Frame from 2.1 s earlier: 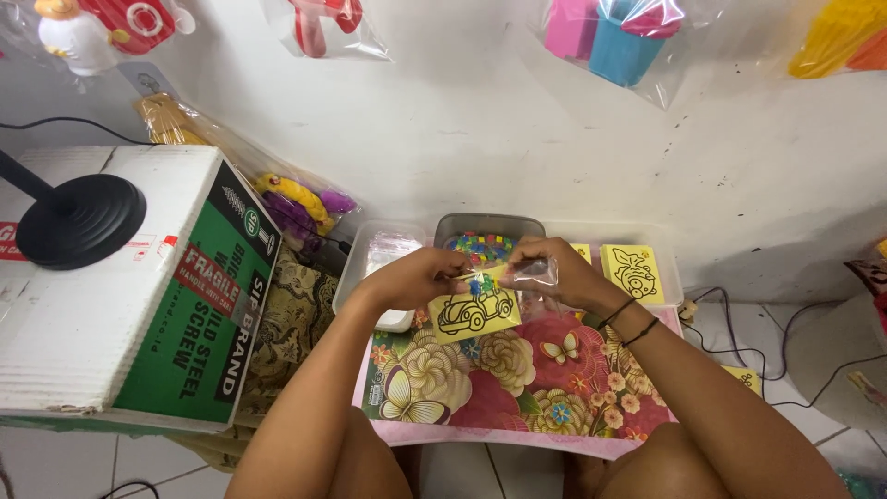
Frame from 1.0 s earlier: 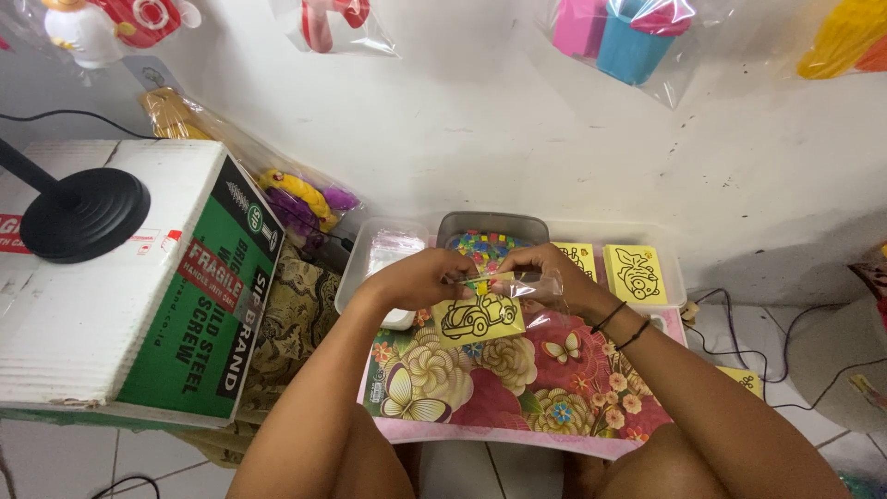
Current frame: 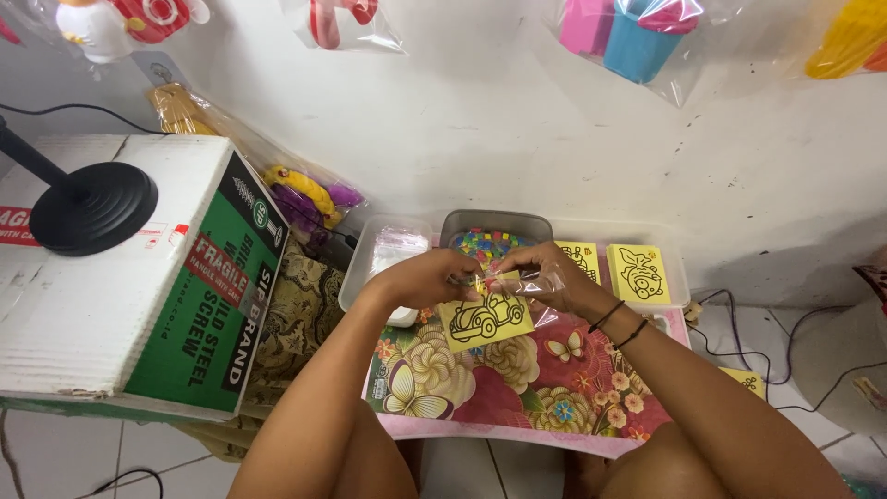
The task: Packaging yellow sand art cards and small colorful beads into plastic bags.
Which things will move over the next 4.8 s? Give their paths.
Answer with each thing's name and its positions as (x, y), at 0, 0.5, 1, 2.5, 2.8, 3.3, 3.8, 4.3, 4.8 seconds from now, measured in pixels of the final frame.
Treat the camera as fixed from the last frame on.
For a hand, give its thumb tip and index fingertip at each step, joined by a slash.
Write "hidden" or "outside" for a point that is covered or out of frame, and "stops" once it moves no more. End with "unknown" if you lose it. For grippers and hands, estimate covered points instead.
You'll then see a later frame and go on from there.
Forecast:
clear plastic bag with yellow car card and beads: (486, 313) (490, 315) (489, 314) (463, 262) stops
left hand: (476, 299)/(480, 289) (478, 301)/(481, 291) (476, 297)/(478, 293) (443, 249)/(450, 241) (445, 251)/(452, 242) (448, 252)/(453, 243) (446, 254)/(451, 248) stops
right hand: (494, 286)/(497, 284) (494, 287)/(502, 284) (493, 295)/(524, 292) (474, 324)/(454, 301) (478, 326)/(464, 314) (475, 325)/(467, 317) (475, 324)/(459, 303) (473, 321)/(460, 304) (458, 337)/(453, 322)

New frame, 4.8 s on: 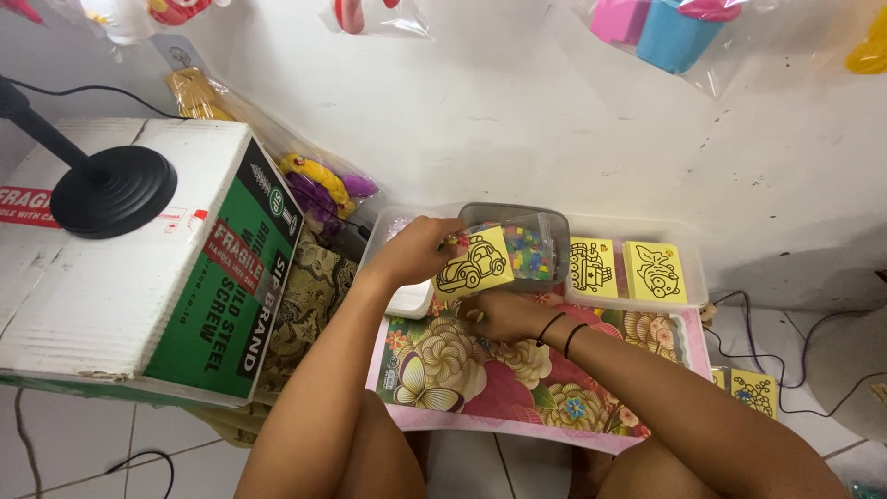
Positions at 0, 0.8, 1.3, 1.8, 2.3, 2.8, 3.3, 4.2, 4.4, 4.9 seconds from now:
clear plastic bag with yellow car card and beads: (474, 263) (474, 263) (476, 263) (480, 240) (484, 246) (483, 249) stops
left hand: (459, 249)/(462, 245) (459, 249)/(463, 244) (459, 249)/(463, 243) (458, 232)/(463, 226) (462, 237)/(467, 230) stops
right hand: (466, 332)/(461, 317) (480, 318)/(477, 319) (479, 315)/(474, 319) (486, 312)/(480, 312) (512, 312)/(512, 312) (511, 323)/(514, 320) (517, 323)/(518, 322) (519, 329)/(522, 327) (519, 327)/(522, 325) (529, 328)/(525, 325)

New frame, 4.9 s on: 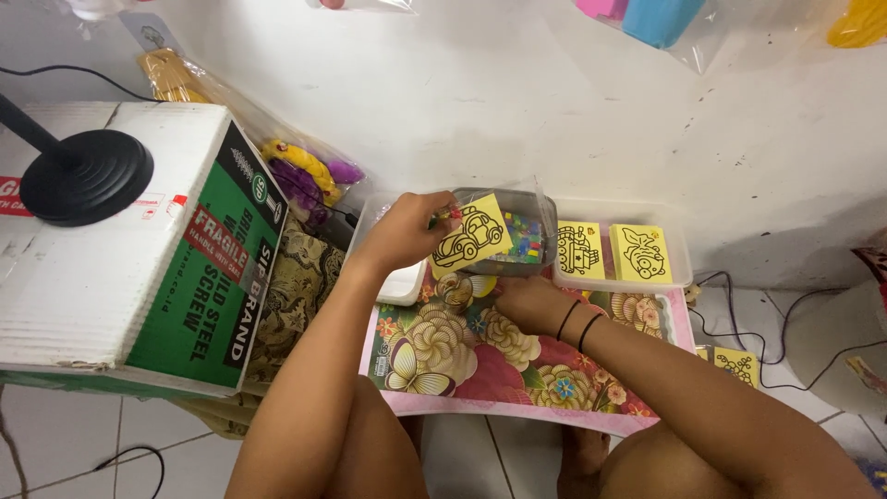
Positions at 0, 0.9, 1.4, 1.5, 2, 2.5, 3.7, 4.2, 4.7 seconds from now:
clear plastic bag with yellow car card and beads: (471, 236) (472, 236) (470, 236) (472, 237) (474, 240) (492, 265) (502, 264) (508, 246) (532, 250)
left hand: (450, 225)/(455, 217) (451, 226)/(458, 218) (452, 226)/(458, 216) (452, 226)/(458, 217) (454, 230)/(459, 221) (471, 251)/(477, 245) (485, 254)/(493, 249) (487, 248)/(486, 228) (490, 224)/(484, 166)
right hand: (522, 311)/(517, 308) (512, 307)/(511, 311) (509, 304)/(511, 304) (513, 300)/(512, 301) (566, 234)/(564, 226) (557, 245)/(554, 232) (562, 215)/(546, 230) (555, 229)/(568, 155) (561, 219)/(569, 162)

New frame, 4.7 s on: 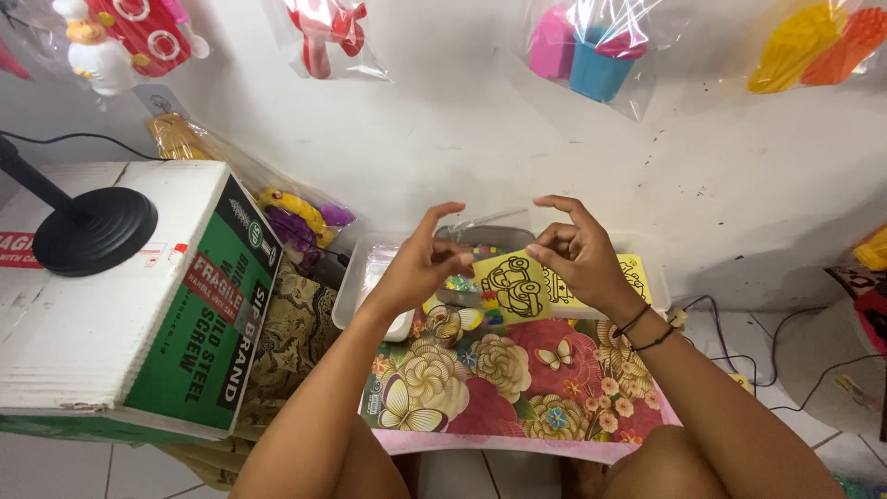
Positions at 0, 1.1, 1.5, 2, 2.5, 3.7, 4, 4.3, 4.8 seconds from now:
clear plastic bag with yellow car card and beads: (509, 281) (512, 268) (501, 246) (503, 215) stops
left hand: (468, 259)/(462, 208) (479, 247)/(484, 211) (461, 229)/(456, 193) (484, 268)/(460, 183) (482, 262)/(452, 181) (479, 249)/(458, 181) stops
right hand: (534, 252)/(537, 201) (551, 227)/(544, 219) (532, 253)/(529, 205) (534, 249)/(534, 199) (529, 253)/(528, 206) (522, 262)/(516, 221) (519, 266)/(514, 224) stops

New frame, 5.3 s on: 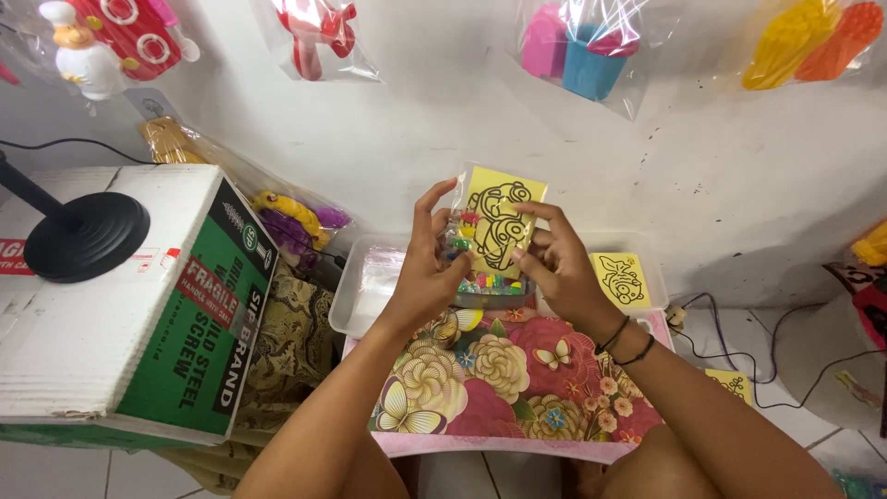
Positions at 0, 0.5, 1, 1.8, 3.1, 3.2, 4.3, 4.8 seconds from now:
clear plastic bag with yellow car card and beads: (499, 219) (503, 234) (502, 236) (496, 233) (501, 235) (501, 235) (509, 238) (496, 256)
left hand: (471, 259)/(453, 181) (477, 274)/(466, 187) (484, 279)/(472, 188) (491, 275)/(463, 184) (491, 279)/(470, 188) (490, 282)/(473, 192) (503, 275)/(477, 195) (467, 231)/(465, 231)
right hand: (518, 253)/(517, 205) (524, 249)/(531, 194) (521, 243)/(531, 198) (518, 263)/(520, 202) (524, 249)/(528, 197) (525, 250)/(528, 195) (525, 243)/(534, 189) (513, 262)/(523, 193)

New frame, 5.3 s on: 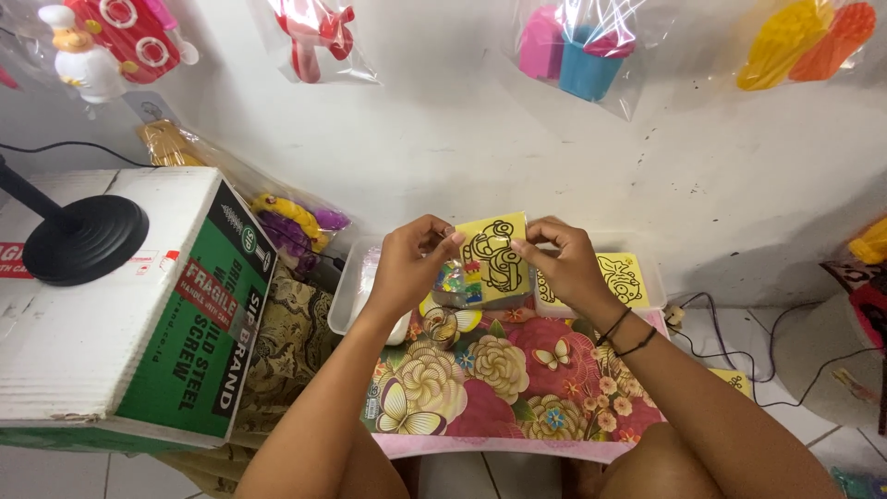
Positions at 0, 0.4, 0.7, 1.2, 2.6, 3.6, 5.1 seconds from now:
clear plastic bag with yellow car card and beads: (492, 259) (484, 263) (511, 261) (605, 236) (740, 425) (676, 382) hidden
left hand: (461, 237)/(457, 243) (452, 240)/(449, 247) (444, 250)/(442, 250) (453, 279)/(456, 273) (341, 319)/(353, 317) (350, 338)/(360, 327) (359, 305)/(362, 302)
right hand: (515, 244)/(520, 251) (509, 251)/(508, 254) (533, 250)/(536, 242) (638, 224)/(642, 213) (766, 422)/(756, 422) (660, 386)/(667, 369) (492, 384)/(504, 371)

